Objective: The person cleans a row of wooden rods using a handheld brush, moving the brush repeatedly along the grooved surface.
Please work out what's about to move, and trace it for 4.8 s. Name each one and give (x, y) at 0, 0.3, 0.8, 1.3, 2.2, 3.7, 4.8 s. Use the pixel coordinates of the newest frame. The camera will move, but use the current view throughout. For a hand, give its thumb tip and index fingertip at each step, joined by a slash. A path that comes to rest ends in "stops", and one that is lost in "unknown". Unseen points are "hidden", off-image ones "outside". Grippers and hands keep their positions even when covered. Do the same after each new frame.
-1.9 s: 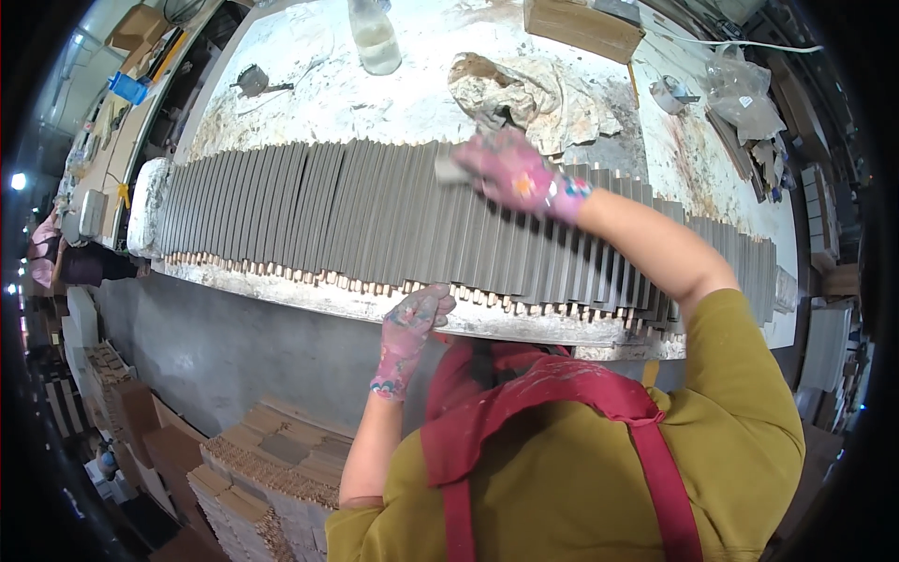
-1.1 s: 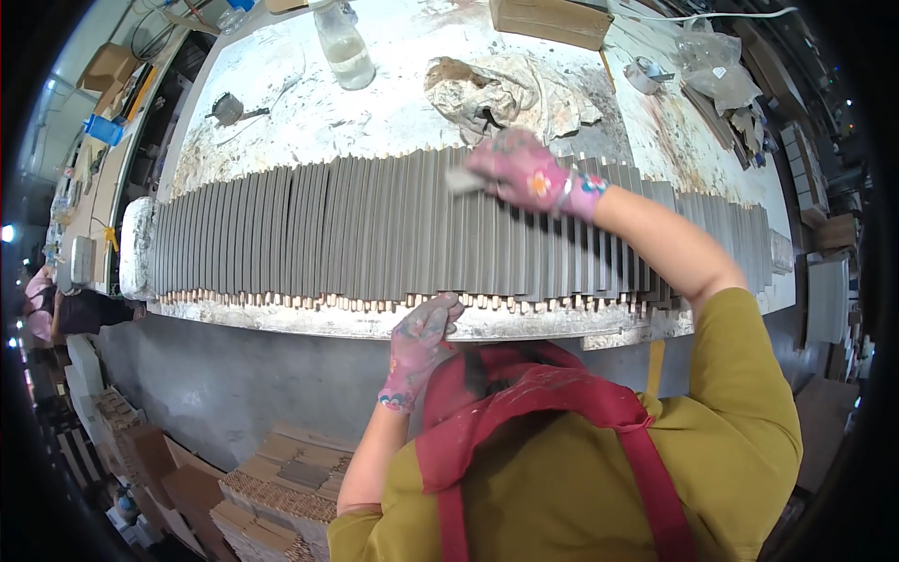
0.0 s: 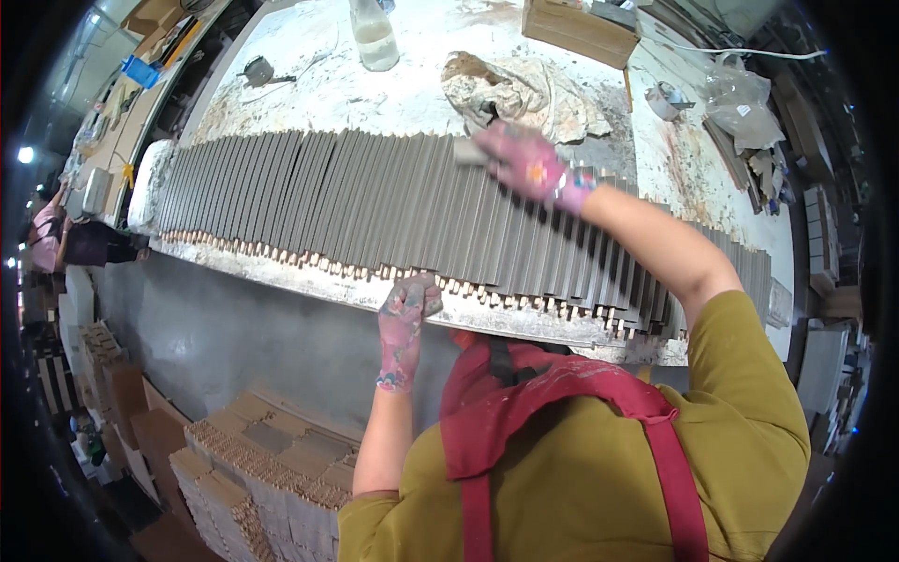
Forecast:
small grey sanding block: (471, 152) (461, 159) (447, 287) (473, 271) (476, 197) (498, 219) (511, 208)
left hand: (419, 284)/(429, 292) (421, 285)/(432, 284) (413, 284)/(425, 287) (440, 299)/(448, 291) (442, 297)/(451, 294) (465, 298)/(471, 292) (464, 303)/(470, 295)
right hand: (486, 174)/(473, 152) (475, 182)/(461, 163) (473, 276)/(447, 261) (491, 251)/(468, 238) (494, 204)/(476, 184) (520, 225)/(498, 204) (536, 215)/(523, 202)

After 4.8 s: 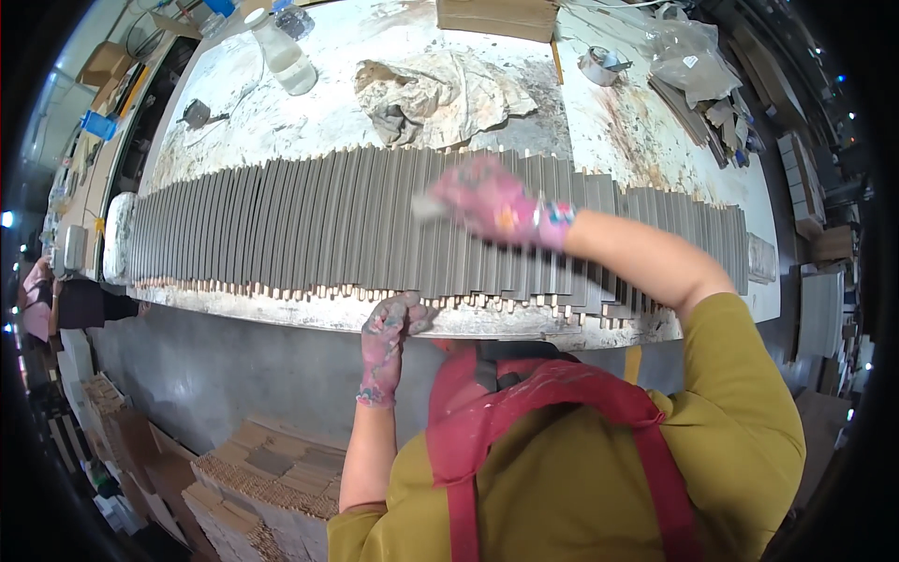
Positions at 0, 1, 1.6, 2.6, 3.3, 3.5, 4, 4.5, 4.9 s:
small grey sanding block: (430, 207) (430, 185) (466, 302) (462, 171) (486, 296) (476, 289) (504, 289) (503, 155) (497, 255)
left hand: (400, 309)/(410, 299) (434, 308)/(443, 308) (423, 315)/(436, 314) (459, 319)/(467, 317) (458, 315)/(467, 308) (457, 317)/(465, 310) (472, 319)/(476, 308) (481, 313)/(485, 304) (481, 308)/(484, 300)
right hand: (457, 210)/(441, 199) (459, 207)/(440, 186) (483, 277)/(452, 263) (485, 186)/(463, 162) (505, 278)/(474, 263) (505, 285)/(472, 271) (518, 258)/(499, 249) (522, 172)/(505, 153) (521, 258)/(499, 244)

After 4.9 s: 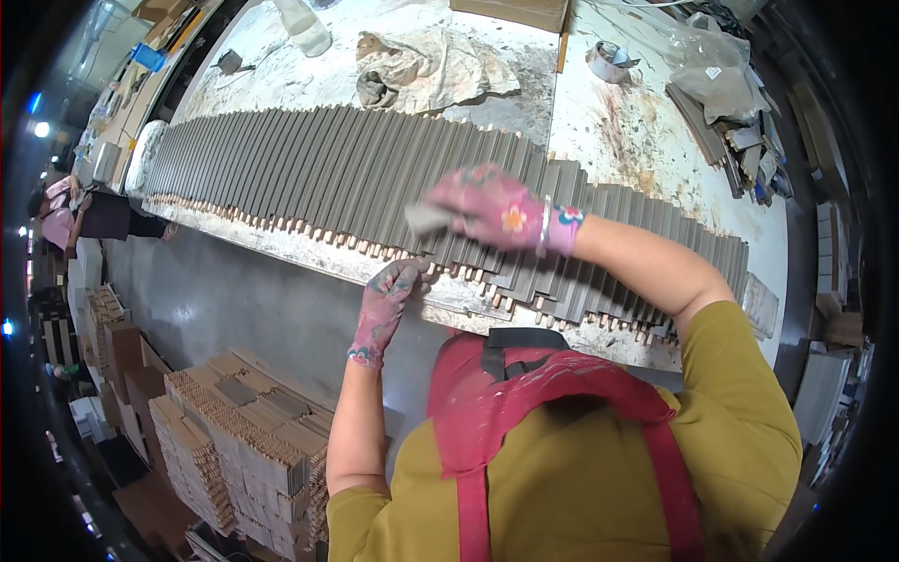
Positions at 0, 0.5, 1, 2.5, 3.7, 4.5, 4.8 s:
small grey sanding block: (427, 218) (471, 143) (451, 248) (462, 263) (529, 131) (510, 253) (510, 309)
left hand: (412, 269)/(421, 264) (428, 284)/(437, 278) (429, 283)/(441, 275) (434, 281)/(445, 275) (467, 304)/(480, 303) (479, 304)/(489, 303) (480, 301)/(490, 302)
right hand: (452, 226)/(430, 207) (486, 166)/(473, 143) (477, 247)/(453, 226) (492, 255)/(471, 242) (539, 151)/(528, 124) (539, 259)/(517, 235) (533, 289)/(511, 273)

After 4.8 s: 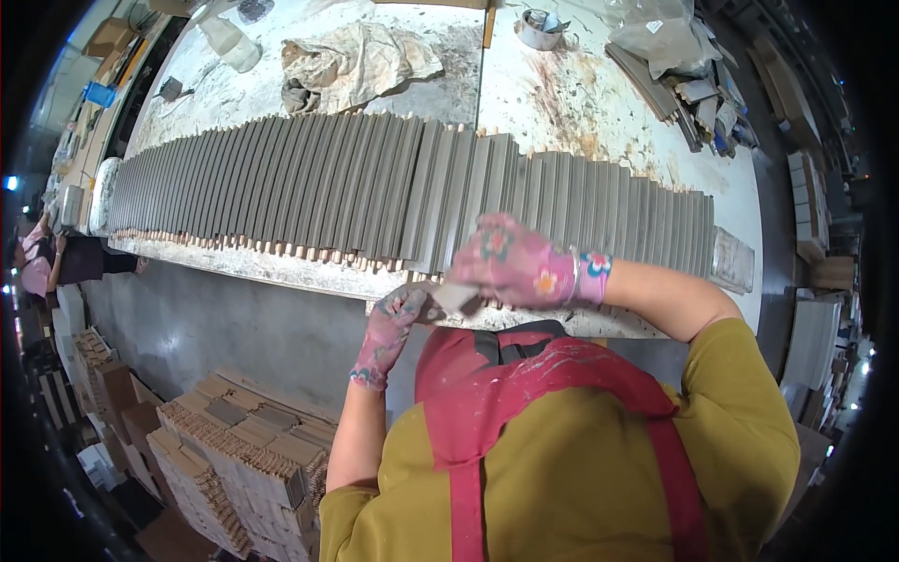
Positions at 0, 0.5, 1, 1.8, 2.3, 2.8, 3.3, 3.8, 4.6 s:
small grey sanding block: (454, 295) (444, 257) (470, 228) (492, 165) (484, 264) (549, 152) (557, 152) (533, 142) (510, 190)
left hand: (424, 290)/(436, 290) (429, 290)/(439, 295) (424, 293)/(435, 293) (453, 302)/(459, 293) (449, 299)/(456, 291) (469, 291)/(486, 260) (456, 281)/(487, 236) (492, 217)/(500, 181) (485, 318)/(483, 315)
right hand: (476, 272)/(450, 258) (463, 226)/(444, 222) (498, 222)/(476, 201) (510, 187)/(497, 166) (511, 251)/(492, 240) (565, 170)/(559, 141) (569, 166)/(562, 136) (547, 156)/(540, 128) (533, 203)/(520, 186)

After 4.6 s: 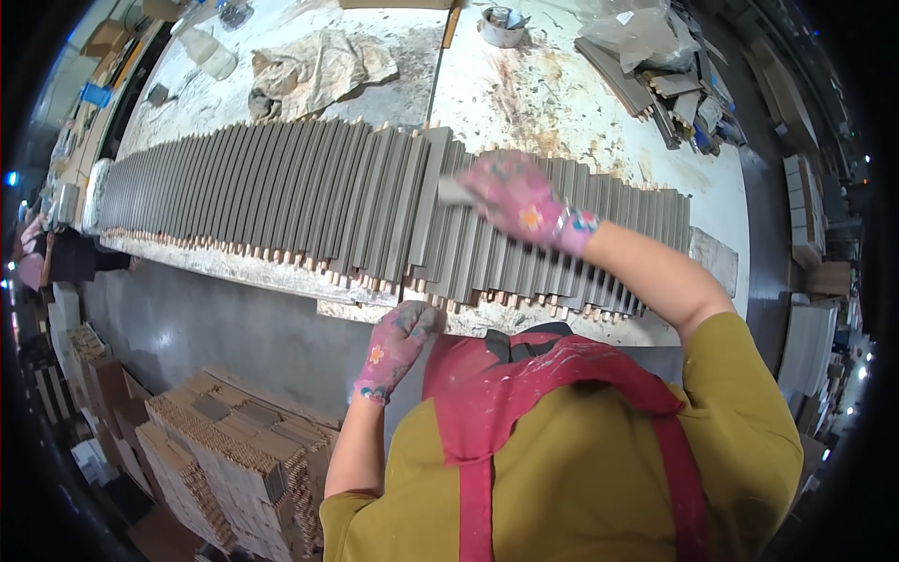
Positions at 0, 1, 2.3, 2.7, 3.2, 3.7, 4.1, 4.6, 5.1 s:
small grey sanding block: (455, 190) (448, 201) (454, 162) (442, 236) (443, 269) (459, 154) (489, 114) (476, 228) (507, 145)
left hand: (431, 320)/(432, 317) (423, 305)/(431, 302) (445, 300)/(454, 300) (441, 294)/(452, 297) (425, 298)/(435, 297) (446, 284)/(441, 267) (443, 281)/(441, 266) (469, 319)/(475, 312) (475, 316)/(483, 307)
right hand: (479, 203)/(465, 186) (480, 212)/(456, 189) (472, 176)/(458, 151) (469, 231)/(445, 211) (471, 259)/(440, 236) (486, 172)/(468, 146) (495, 137)/(484, 111) (499, 226)/(471, 202) (518, 179)/(501, 158)

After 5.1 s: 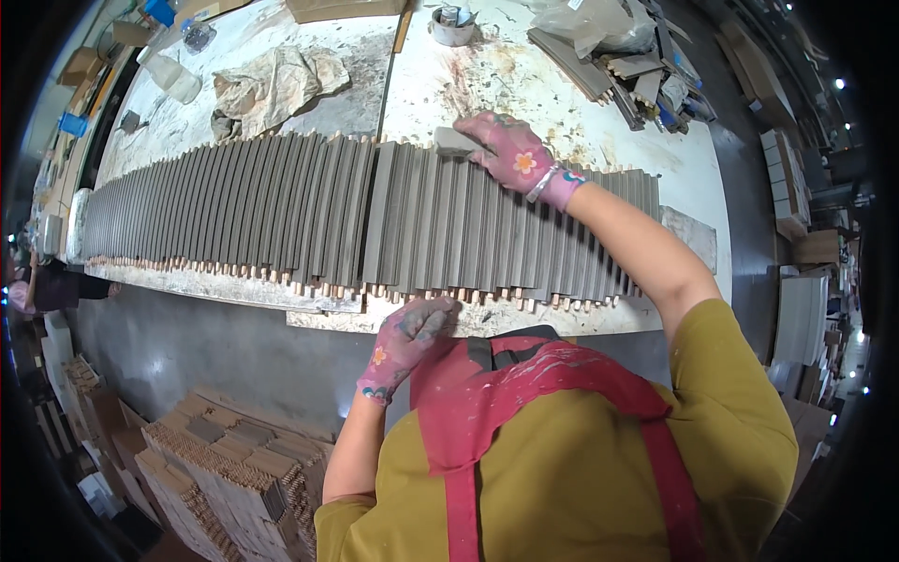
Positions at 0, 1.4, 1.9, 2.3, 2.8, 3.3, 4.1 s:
small grey sanding block: (457, 142) (459, 220) (475, 305) (476, 298) (451, 223) (239, 209) (163, 138)
left hand: (439, 315)/(447, 306) (449, 312)/(453, 309) (450, 308)/(456, 305) (465, 317)/(471, 306) (423, 356)/(428, 346) (259, 402)/(265, 389) (79, 297)/(82, 283)
right hand: (470, 174)/(451, 156) (484, 198)/(464, 182) (496, 283)/(465, 272) (501, 271)/(482, 262) (488, 217)/(451, 216) (255, 211)/(249, 203) (153, 150)/(175, 126)

